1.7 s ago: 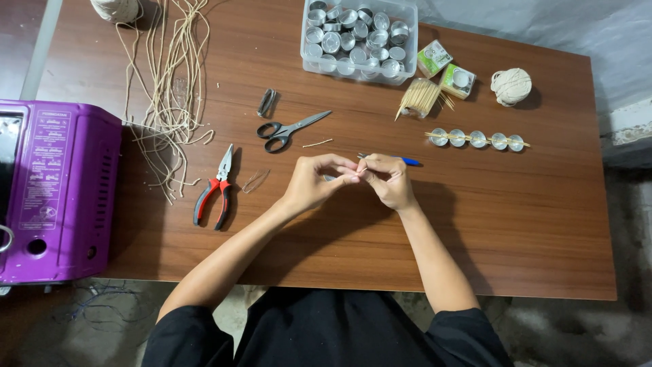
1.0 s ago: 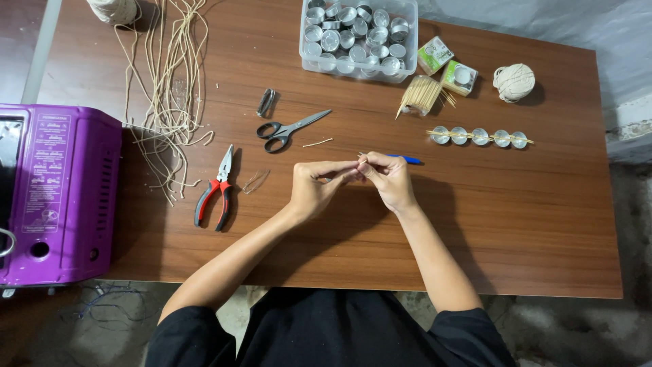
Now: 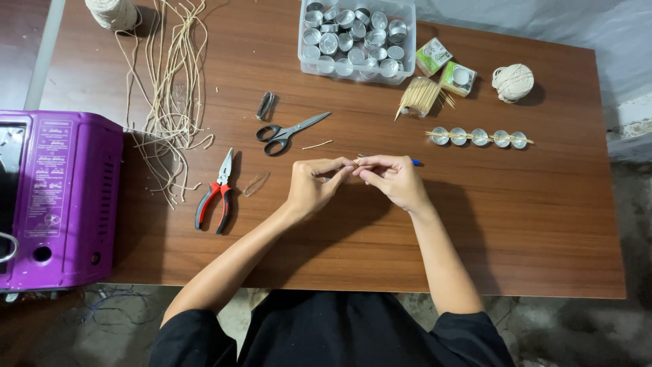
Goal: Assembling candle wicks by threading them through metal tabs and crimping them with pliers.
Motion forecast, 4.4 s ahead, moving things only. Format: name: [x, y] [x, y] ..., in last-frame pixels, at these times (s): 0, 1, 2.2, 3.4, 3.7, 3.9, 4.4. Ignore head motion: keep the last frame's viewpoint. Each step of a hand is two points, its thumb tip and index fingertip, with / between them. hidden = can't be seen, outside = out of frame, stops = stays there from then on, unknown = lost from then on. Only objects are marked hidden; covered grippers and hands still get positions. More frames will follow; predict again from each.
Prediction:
short pale wick piece: [354, 166] [355, 169] [352, 169] [363, 184] [363, 182] [357, 180] [359, 172]
left hand: [354, 169]/[356, 163] [354, 173]/[357, 166] [350, 173]/[344, 165] [352, 194]/[348, 197] [350, 185]/[340, 192] [352, 188]/[334, 178] [356, 178]/[349, 164]
right hand: [360, 175]/[357, 163] [358, 176]/[357, 166] [357, 173]/[355, 164] [365, 179]/[364, 185] [365, 176]/[363, 181] [364, 171]/[364, 177] [362, 171]/[358, 171]

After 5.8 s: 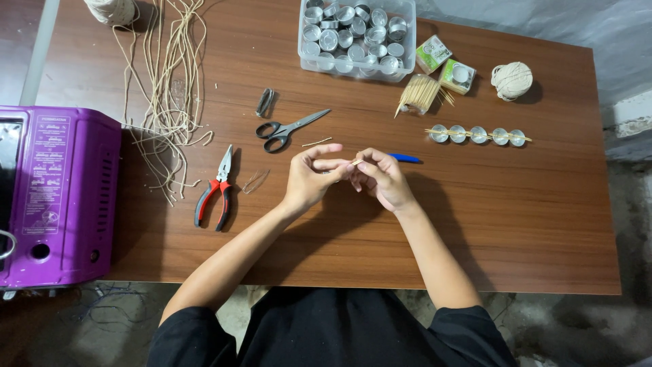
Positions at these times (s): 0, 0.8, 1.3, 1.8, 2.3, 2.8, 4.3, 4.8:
short pale wick piece: [354, 163] [350, 168] [351, 173] [359, 178] [356, 167] [352, 163] [348, 165] [347, 166]
left hand: [350, 169]/[342, 147] [350, 171]/[342, 160] [349, 178]/[332, 166] [353, 181]/[331, 173] [351, 171]/[335, 155] [352, 169]/[349, 155] [346, 169]/[346, 167] [337, 164]/[338, 168]

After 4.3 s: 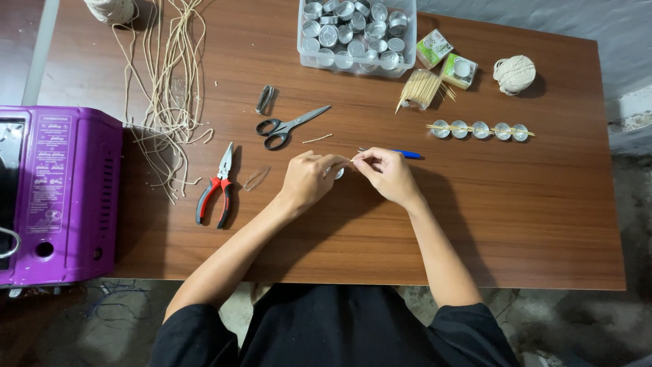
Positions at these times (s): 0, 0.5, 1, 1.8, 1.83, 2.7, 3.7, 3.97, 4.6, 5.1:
right hand: [356, 162]/[353, 158] [357, 164]/[353, 162] [350, 171]/[350, 158] [346, 171]/[345, 160] [347, 171]/[346, 161] [355, 167]/[352, 171] [356, 166]/[352, 162] [357, 165]/[356, 162] [356, 170]/[354, 162] [351, 165]/[348, 153]

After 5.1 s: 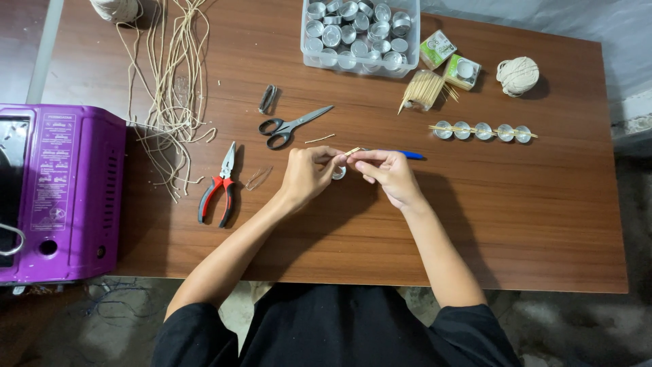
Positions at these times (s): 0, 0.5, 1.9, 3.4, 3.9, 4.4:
red and black needle-nose pliers: [223, 182] [223, 182] [223, 182] [341, 160] [364, 142] [404, 140]
short pale wick piece: [351, 152] [351, 151] [353, 155] [354, 162] [375, 150] [351, 133]
left hand: [346, 159]/[347, 157] [344, 158]/[349, 153] [347, 161]/[348, 158] [348, 170]/[345, 178] [364, 160]/[363, 169] [345, 141]/[349, 149]
right hand: [353, 165]/[351, 153] [357, 162]/[352, 147] [353, 157]/[349, 149] [362, 158]/[361, 154] [367, 150]/[358, 130] [404, 142]/[400, 131]

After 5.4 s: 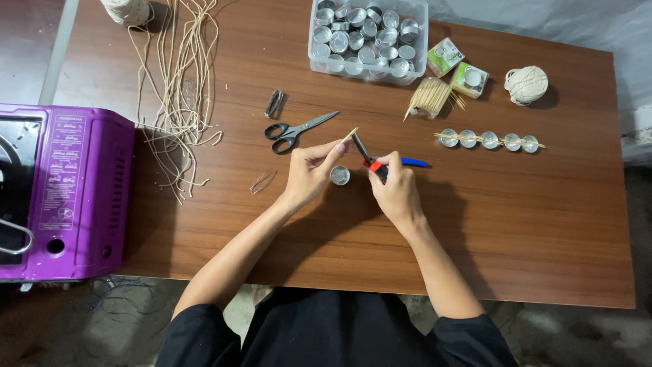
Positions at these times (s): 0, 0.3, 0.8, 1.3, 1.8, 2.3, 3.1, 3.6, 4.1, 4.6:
left hand: [348, 146]/[353, 136] [346, 145]/[351, 136] [349, 146]/[353, 136] [353, 146]/[356, 138] [350, 148]/[356, 141] [349, 148]/[356, 146] [349, 150]/[356, 147] [340, 145]/[349, 141] [334, 137]/[337, 126] [341, 145]/[344, 133]
right hand: [373, 169]/[382, 164] [370, 170]/[381, 164] [370, 167]/[376, 152] [364, 171]/[371, 157] [365, 172]/[372, 160] [361, 172]/[368, 159] [360, 172]/[371, 162] [360, 171]/[371, 152] stops

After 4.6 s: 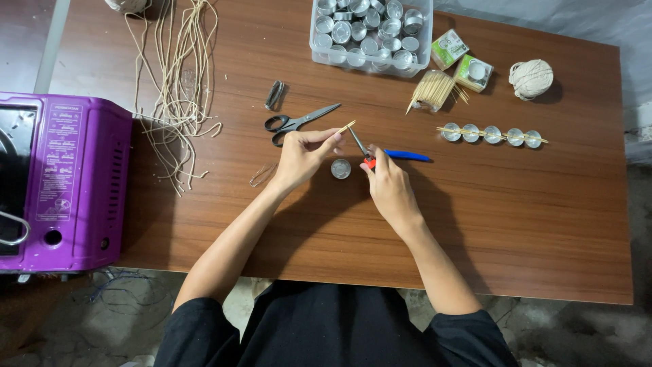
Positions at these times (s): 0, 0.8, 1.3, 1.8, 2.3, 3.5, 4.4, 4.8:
right hand: [360, 166]/[371, 147] [361, 167]/[370, 154] [363, 168]/[371, 158] stops

